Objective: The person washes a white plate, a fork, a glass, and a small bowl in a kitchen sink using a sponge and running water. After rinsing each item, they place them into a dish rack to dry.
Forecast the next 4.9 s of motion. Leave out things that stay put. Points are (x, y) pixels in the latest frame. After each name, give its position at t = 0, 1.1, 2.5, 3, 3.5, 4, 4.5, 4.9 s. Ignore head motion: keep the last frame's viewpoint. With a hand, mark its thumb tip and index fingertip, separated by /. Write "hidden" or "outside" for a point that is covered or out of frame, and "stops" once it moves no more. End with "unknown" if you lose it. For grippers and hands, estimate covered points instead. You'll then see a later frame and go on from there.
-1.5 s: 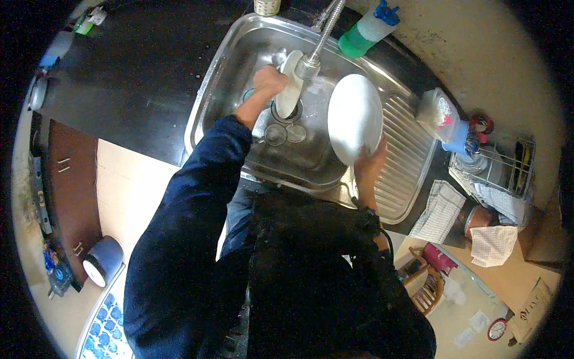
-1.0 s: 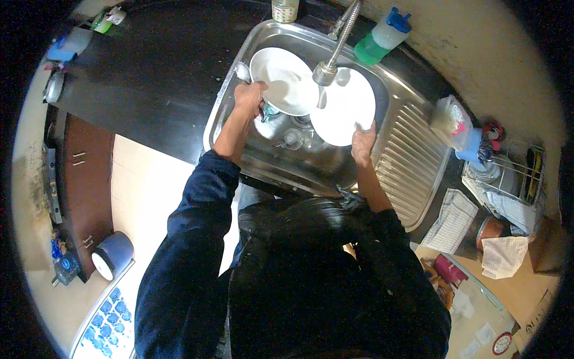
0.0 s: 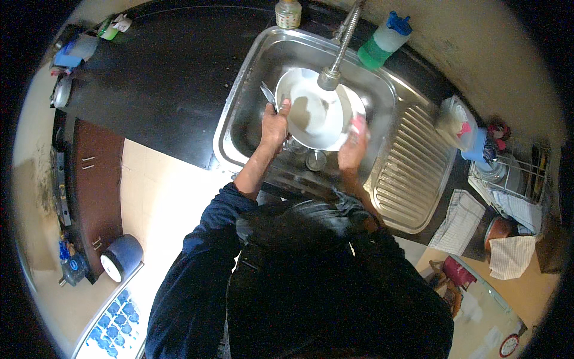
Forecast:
white plate: (313, 109) (338, 133) (327, 128) (338, 125) (340, 122) (334, 117) stops
soapy sponge: (358, 125) (370, 121) (347, 147) hidden hidden hidden (352, 152) (355, 135)
metal spoon and fork: (269, 96) hidden hidden hidden (306, 128) (303, 131) (317, 126) (333, 128)
left hand: (288, 99)/(282, 103) (316, 120)/(307, 120) (307, 121)/(302, 125) (315, 137)/(315, 144) (320, 135)/(312, 142) (302, 137)/(309, 147) (309, 135)/(313, 136) (331, 136)/(327, 135)
right hand: (351, 129)/(361, 116) (340, 125)/(350, 104) (345, 155)/(342, 138) (353, 142)/(337, 131) (357, 143)/(355, 142) (346, 134)/(345, 133) (356, 144)/(349, 144) (336, 125)/(335, 122)

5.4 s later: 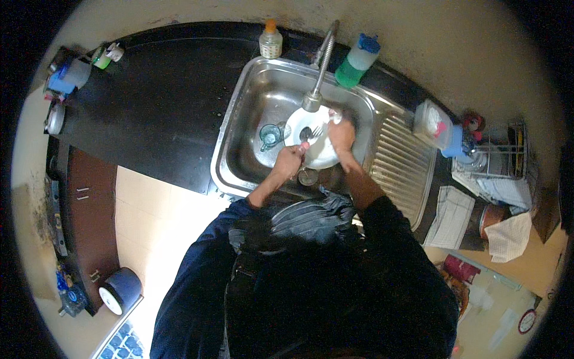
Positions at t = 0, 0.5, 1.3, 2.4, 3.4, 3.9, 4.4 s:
soapy sponge: (335, 117) (305, 76) (297, 118) (436, 135) stops
metal spoon and fork: (309, 136) (291, 147) (256, 158) (279, 131) (308, 131) stops
left hand: (307, 144)/(304, 160) (288, 157)/(292, 162) (254, 166)/(260, 171) (279, 141)/(283, 138) (306, 136)/(296, 133) (298, 108)/(305, 114) (296, 112)/(304, 115)
right hand: (329, 114)/(337, 124) (303, 81)/(304, 63) (302, 107)/(301, 105) (336, 132)/(340, 122) (300, 115)/(303, 115) (307, 123)/(307, 117) (299, 119)/(295, 114)

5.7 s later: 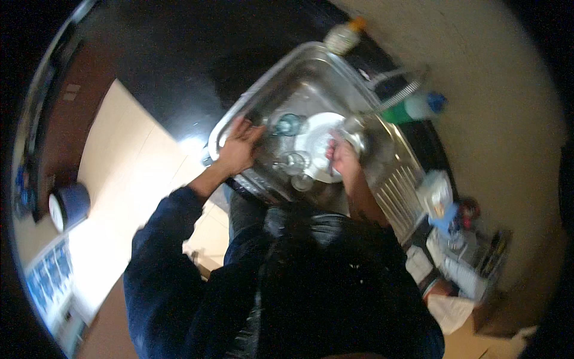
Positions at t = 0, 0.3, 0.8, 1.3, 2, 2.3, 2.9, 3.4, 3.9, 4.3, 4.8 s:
metal spoon and fork: (334, 153) (318, 138) (329, 134) (330, 137) (315, 128) (307, 128) (330, 130) (314, 115) (328, 124) (335, 122) (326, 128)
left hand: (253, 143)/(260, 122) (283, 147)/(276, 124) (331, 133)/(338, 134) (327, 137)/(331, 141) (301, 137)/(302, 139) (294, 134)/(297, 134) (323, 135)/(323, 136) (312, 117)/(312, 118) (322, 127)/(319, 132) (324, 125)/(323, 126) (312, 113)/(309, 116)
right hand: (331, 132)/(330, 135) (328, 118)/(322, 116) (373, 163)/(373, 157) (351, 179)/(356, 173) (246, 184)/(253, 175) (216, 170)/(219, 148) (302, 203)/(315, 197) (324, 119)/(325, 117) (369, 195)/(386, 202) (330, 122)/(325, 116) (333, 129)/(328, 117)

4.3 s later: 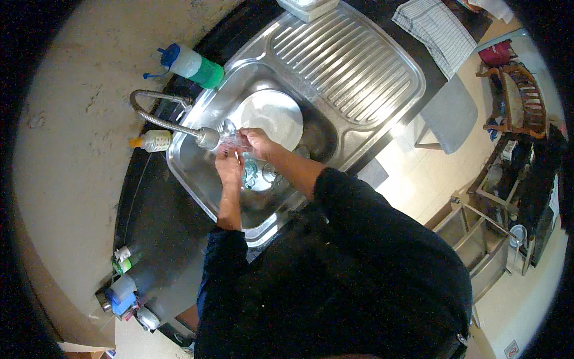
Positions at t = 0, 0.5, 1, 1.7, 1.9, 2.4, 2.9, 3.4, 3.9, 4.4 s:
metal spoon and fork: (231, 134) (239, 140) (247, 145) (248, 142) (245, 144) (240, 140) outside outside outside outside
left hand: (234, 145)/(235, 145) (222, 159)/(225, 161) (240, 136)/(243, 132) (242, 138)/(246, 135) (241, 146)/(245, 145) (231, 133)/(231, 129) (250, 163)/(248, 158) (284, 173)/(265, 156) (286, 177)/(266, 160) (282, 174)/(257, 163)
right hand: (239, 129)/(235, 133) (243, 130)/(231, 135) (325, 79)/(318, 78) (245, 134)/(245, 127) (233, 138)/(233, 141) (238, 139)/(245, 141) outside outside outside outside

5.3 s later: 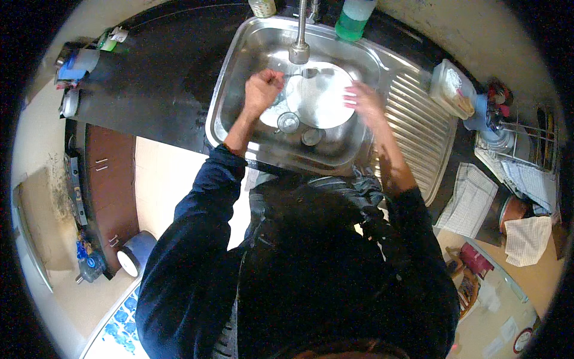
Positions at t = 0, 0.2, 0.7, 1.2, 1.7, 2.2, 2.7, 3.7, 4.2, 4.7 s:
small metal utensil: (291, 75) (295, 89) (290, 83) (289, 88) (310, 93) (506, 136) (491, 122) hidden hidden hidden
small steel bowl: (311, 137) (311, 137) (311, 137) (308, 117) (305, 99) (303, 82) (297, 84) (290, 82) (485, 101) hidden
left hand: (281, 78)/(281, 78) (284, 100)/(286, 96) (289, 94)/(283, 90) (318, 142)/(322, 134) (319, 139)/(315, 133) (301, 77)/(304, 72) (291, 79)/(296, 76) (279, 81)/(280, 73) (296, 129)/(298, 104) (294, 130)/(291, 110)
right hand: (354, 85)/(350, 84) (306, 68)/(305, 70) (295, 68)/(292, 65) (294, 72)/(293, 73) (309, 74)/(314, 78) (517, 146)/(516, 146) (489, 125)/(490, 125) (297, 79)/(299, 76) (477, 94)/(481, 93) (554, 160)/(558, 161)

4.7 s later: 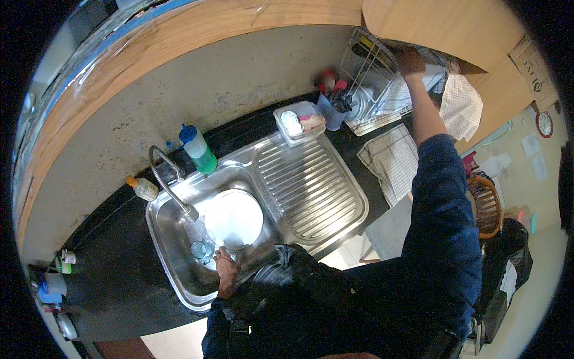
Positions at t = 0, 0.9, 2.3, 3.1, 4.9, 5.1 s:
clear glass mug: (227, 258) (205, 230) (200, 227) (219, 250) (220, 238) (243, 256)
blue-tinted glass cup: (201, 250) (201, 250) (201, 250) (201, 250) (199, 244) (198, 230)
left hand: (239, 259)/(224, 247) (195, 227)/(208, 221) (206, 237)/(199, 230) (210, 237)/(213, 236) (205, 256)/(205, 256) (202, 242)/(201, 244)
right hand: (396, 54)/(400, 48) (205, 224)/(210, 208) (212, 235)/(207, 214) (214, 230)/(217, 237) (217, 237)/(222, 228) (260, 248)/(237, 248)

